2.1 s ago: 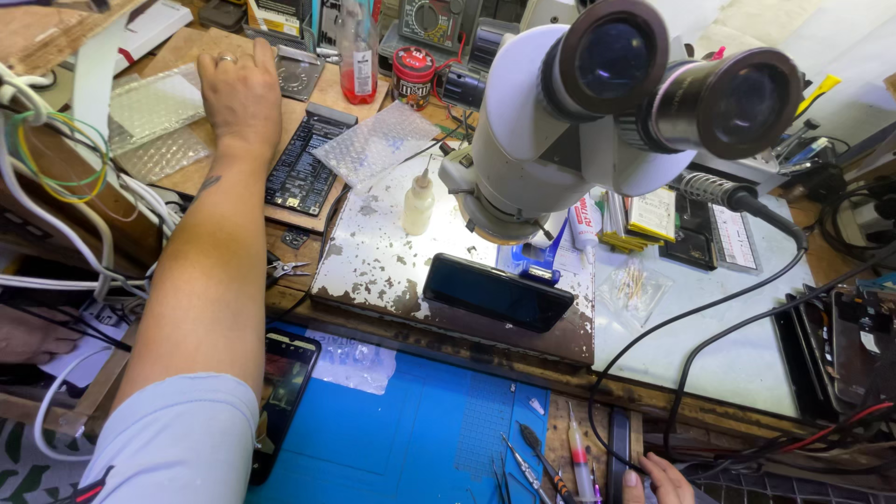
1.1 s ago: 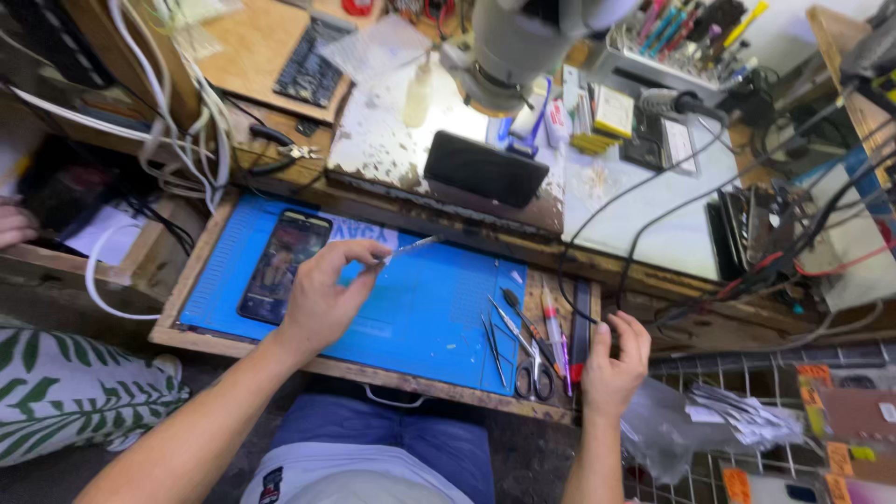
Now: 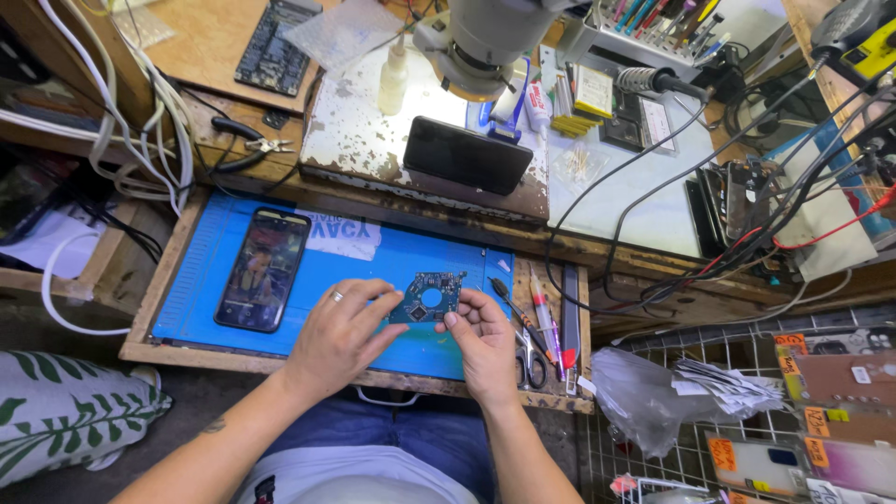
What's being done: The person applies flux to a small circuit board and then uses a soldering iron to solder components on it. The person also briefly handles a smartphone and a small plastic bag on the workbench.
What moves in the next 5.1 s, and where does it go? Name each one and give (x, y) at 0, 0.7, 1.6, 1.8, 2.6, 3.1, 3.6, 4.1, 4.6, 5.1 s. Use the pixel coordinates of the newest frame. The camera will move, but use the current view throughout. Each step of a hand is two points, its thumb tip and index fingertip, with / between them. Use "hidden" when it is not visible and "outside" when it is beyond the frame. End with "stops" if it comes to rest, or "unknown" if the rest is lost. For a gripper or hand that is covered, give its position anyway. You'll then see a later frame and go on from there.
small green circuit board with round hole: (428, 298) (323, 126) (326, 117) stops
black smartphone with lock-screen notifications: (468, 155) (468, 155) (468, 155) (468, 155) (476, 239) (435, 280) (429, 278) (441, 259) (431, 143) (415, 138)
left hand: (402, 329)/(396, 292) (318, 151)/(292, 117) (295, 178)/(282, 159) (405, 145)/(398, 110) (417, 219)/(426, 197) (400, 256)/(404, 221) (396, 264)/(400, 218) (310, 160)/(293, 122) (313, 149)/(302, 122) (369, 124)/(372, 99)
right hand: (450, 315)/(454, 291) (554, 314)/(566, 299) (574, 306)/(586, 296) (579, 306)/(590, 296) (507, 287)/(524, 255) (458, 297)/(467, 273) (451, 293)/(459, 269) (468, 269)/(472, 245) (465, 154)/(463, 133) (446, 144)/(440, 123)

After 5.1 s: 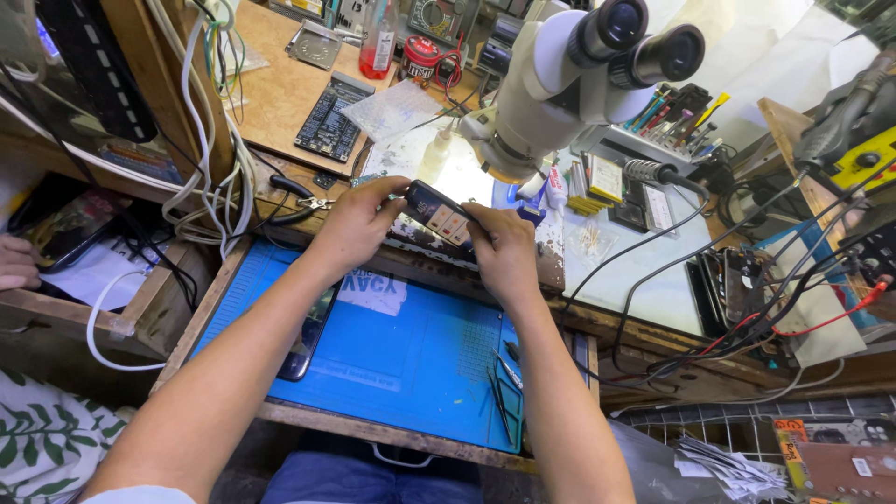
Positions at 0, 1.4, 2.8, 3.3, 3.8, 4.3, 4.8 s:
small green circuit board with round hole: (367, 182) (368, 203) (407, 368) (378, 392) (380, 399) (405, 369) (408, 377)
black smartphone with lock-screen notifications: (442, 217) (491, 234) stops
black-handled soldering iron: (668, 175) (668, 175) (668, 175) (668, 175) (677, 168) (752, 296) (733, 243)
left hand: (403, 203)/(407, 181) (369, 226)/(355, 200) (385, 391)/(393, 347) (366, 398)/(375, 372) (374, 405)/(383, 374) (381, 401)/(385, 350) (396, 408)/(394, 350)
right hand: (470, 225)/(466, 207) (550, 258)/(559, 247) (644, 343)/(649, 327) (705, 224)/(721, 213) (669, 171)/(680, 164) (745, 336)/(775, 327) (730, 236)/(725, 238)

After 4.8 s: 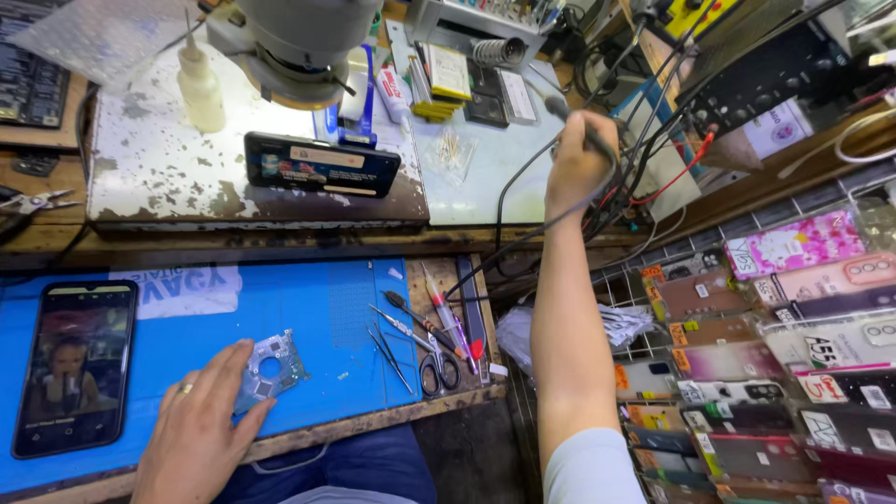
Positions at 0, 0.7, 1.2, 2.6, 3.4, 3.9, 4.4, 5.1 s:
small green circuit board with round hole: (270, 368) (277, 364) (273, 367) (275, 389) stops
black-handled soldering iron: (580, 126) (519, 47) (522, 74) hidden hidden hidden hidden hidden
flux syringe with red band: (440, 304) (440, 304) (440, 304) (373, 386) (355, 398) stops
left hand: (267, 404)/(242, 343) (275, 400)/(255, 336) (270, 405)/(248, 346) (275, 424)/(255, 367) stops
right hand: (576, 118)/(572, 120) (530, 41)/(532, 45) (555, 122)/(567, 110) (386, 406)/(391, 396) (375, 413)/(378, 407) stops

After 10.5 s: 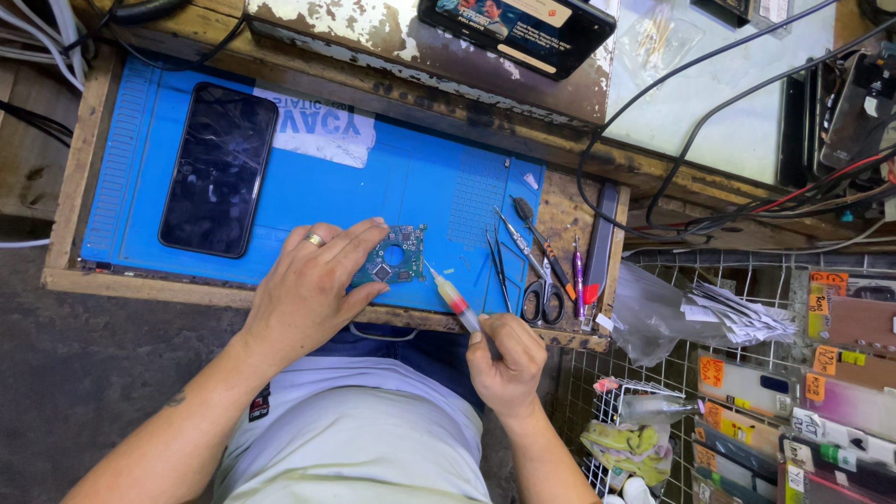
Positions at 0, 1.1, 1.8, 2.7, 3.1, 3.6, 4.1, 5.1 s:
small green circuit board with round hole: (393, 255) (392, 255) (397, 239) (395, 238) (388, 240) (377, 263) (382, 262) (377, 253)
black-handled soldering iron: hidden hidden outside outside outside (624, 281) (470, 323) (441, 314)
flux syringe with red band: (459, 305) (523, 279) (592, 265) (572, 264) stops
left hand: (381, 293)/(380, 229) (378, 292)/(376, 229) (385, 281)/(375, 217) (385, 274)/(381, 207) (385, 276)/(373, 207) (378, 300)/(363, 233) (382, 301)/(364, 228) (380, 289)/(361, 223)
right hand: (480, 332)/(483, 325) (525, 313)/(536, 298) (595, 300)/(613, 296) outside outside (627, 367)/(659, 324) (477, 356)/(495, 339) (445, 343)/(461, 330)

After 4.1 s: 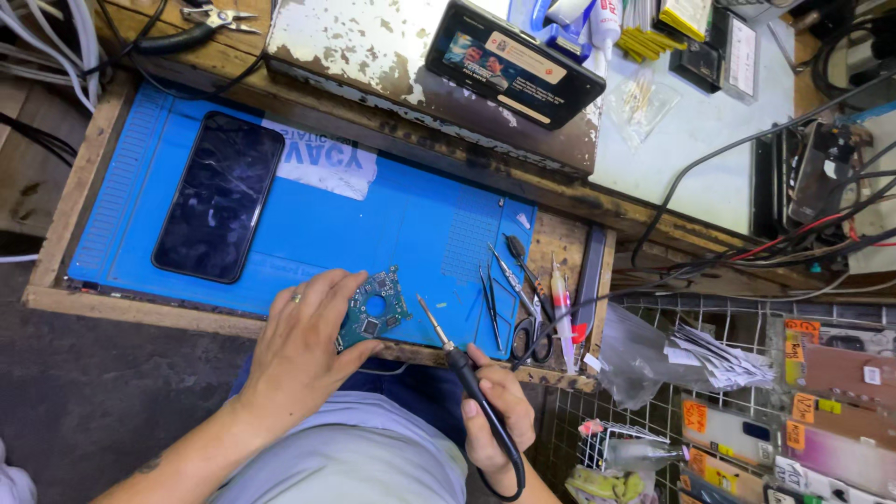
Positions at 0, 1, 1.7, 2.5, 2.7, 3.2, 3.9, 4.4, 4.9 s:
black-handled soldering iron: (462, 367) (433, 358) stops
right hand: (468, 400)/(487, 384) (436, 388)/(453, 376) (437, 386)/(449, 374) (440, 383)/(449, 377) (449, 381)/(462, 371) (443, 384)/(457, 372) stops

